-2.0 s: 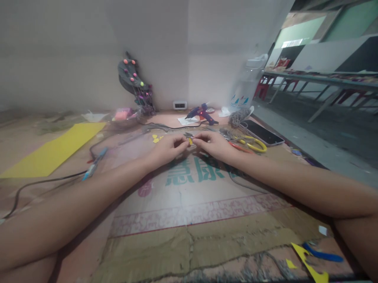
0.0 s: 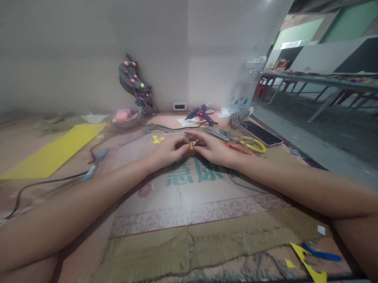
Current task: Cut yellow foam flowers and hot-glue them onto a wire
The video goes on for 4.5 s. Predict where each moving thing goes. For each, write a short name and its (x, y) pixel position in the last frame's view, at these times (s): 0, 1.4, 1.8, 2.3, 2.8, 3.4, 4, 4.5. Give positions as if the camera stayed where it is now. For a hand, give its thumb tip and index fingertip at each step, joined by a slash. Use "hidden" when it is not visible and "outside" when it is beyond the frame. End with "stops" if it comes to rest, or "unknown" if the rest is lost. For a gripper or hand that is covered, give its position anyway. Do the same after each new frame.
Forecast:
small yellow foam flower piece: (191, 146) (190, 140) (187, 137) (187, 139) (187, 139) (187, 139) (187, 139) (185, 136)
blue hot glue gun: (201, 113) (201, 113) (201, 113) (201, 113) (201, 113) (201, 112) (208, 99) (218, 119)
left hand: (189, 146)/(189, 151) (190, 142)/(187, 146) (187, 140)/(184, 145) (187, 140)/(185, 146) (187, 141)/(185, 146) (187, 141)/(184, 147) (187, 141)/(184, 146) (183, 138)/(182, 143)
right hand: (194, 148)/(183, 132) (192, 145)/(192, 148) (193, 144)/(190, 136) (207, 126)/(204, 124) (213, 126)/(210, 117) (206, 121)/(205, 115) (204, 108)/(203, 109) (211, 128)/(210, 132)

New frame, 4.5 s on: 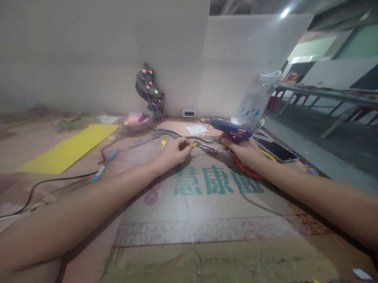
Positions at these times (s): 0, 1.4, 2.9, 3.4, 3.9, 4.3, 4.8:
blue hot glue gun: (230, 130) (222, 143) stops
right hand: (222, 139)/(220, 142) (212, 149)/(211, 146) stops

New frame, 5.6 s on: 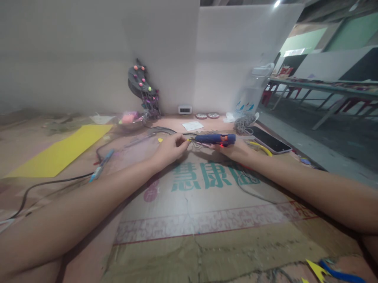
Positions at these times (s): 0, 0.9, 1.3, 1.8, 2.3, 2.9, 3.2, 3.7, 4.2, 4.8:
small yellow foam flower piece: (190, 140) (189, 140) (189, 139) (189, 139) (191, 140) (190, 137) (193, 140) (198, 146) stops
blue hot glue gun: (216, 139) (217, 138) (216, 138) (223, 123) (205, 115) (205, 118) stops
left hand: (190, 142)/(187, 147) (189, 142)/(186, 147) (189, 141)/(187, 146) (189, 141)/(186, 146) (190, 142)/(187, 147) (189, 141)/(188, 146) (191, 141)/(190, 147) (195, 149)/(194, 153) (190, 151)/(199, 145) (195, 144)/(196, 144)
right hand: (208, 145)/(208, 142) (208, 144)/(210, 140) (207, 144)/(209, 138) (218, 129)/(217, 137) (204, 120)/(207, 121) (206, 130)/(208, 136) (196, 150)/(191, 148) (200, 145)/(198, 148) stops

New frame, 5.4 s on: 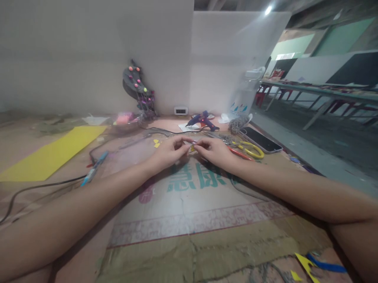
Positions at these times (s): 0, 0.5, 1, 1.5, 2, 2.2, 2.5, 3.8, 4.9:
left hand: (190, 147)/(194, 143) (193, 148)/(192, 151) (192, 150)/(190, 154) (194, 147)/(191, 155) (193, 148)/(191, 154) (192, 146)/(189, 152) (190, 144)/(187, 151) (192, 149)/(192, 154) (190, 147)/(188, 153)

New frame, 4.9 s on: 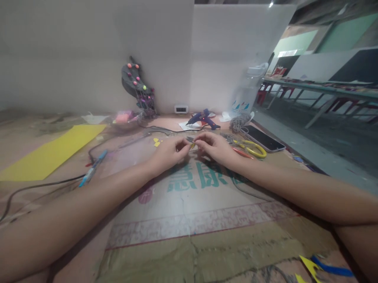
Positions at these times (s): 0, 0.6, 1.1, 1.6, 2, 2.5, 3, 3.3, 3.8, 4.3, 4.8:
right hand: (196, 142)/(195, 143) (194, 144)/(196, 147) (195, 143)/(195, 145) (195, 146)/(195, 149) (198, 138)/(194, 139) (195, 145)/(195, 149) (199, 136)/(194, 146) (202, 139)/(196, 137) (206, 136)/(207, 147) (207, 136)/(207, 142) (200, 139)/(198, 137)

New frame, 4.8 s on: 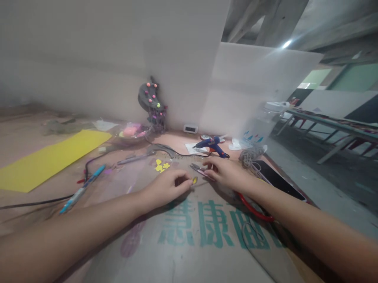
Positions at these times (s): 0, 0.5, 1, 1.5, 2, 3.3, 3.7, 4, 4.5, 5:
small yellow foam flower piece: (194, 181) (192, 173) (191, 175) (191, 176) (191, 178) (192, 175) (192, 173) (191, 172) (191, 175) (191, 176)
pink-handled thread snips: (201, 171) (214, 143) (202, 173) (201, 174) (201, 174) (202, 170) (204, 167) (202, 169) stops
left hand: (192, 182)/(191, 189) (193, 174)/(188, 183) (192, 176)/(187, 183) stops
right hand: (206, 171)/(204, 167) (217, 147)/(211, 147) (203, 176)/(199, 171) (201, 177)/(198, 173) (199, 177)/(198, 174) (202, 173)/(199, 170) (205, 170)/(201, 167) (203, 172)/(199, 168) (202, 174)/(199, 171) (202, 175)/(199, 171)

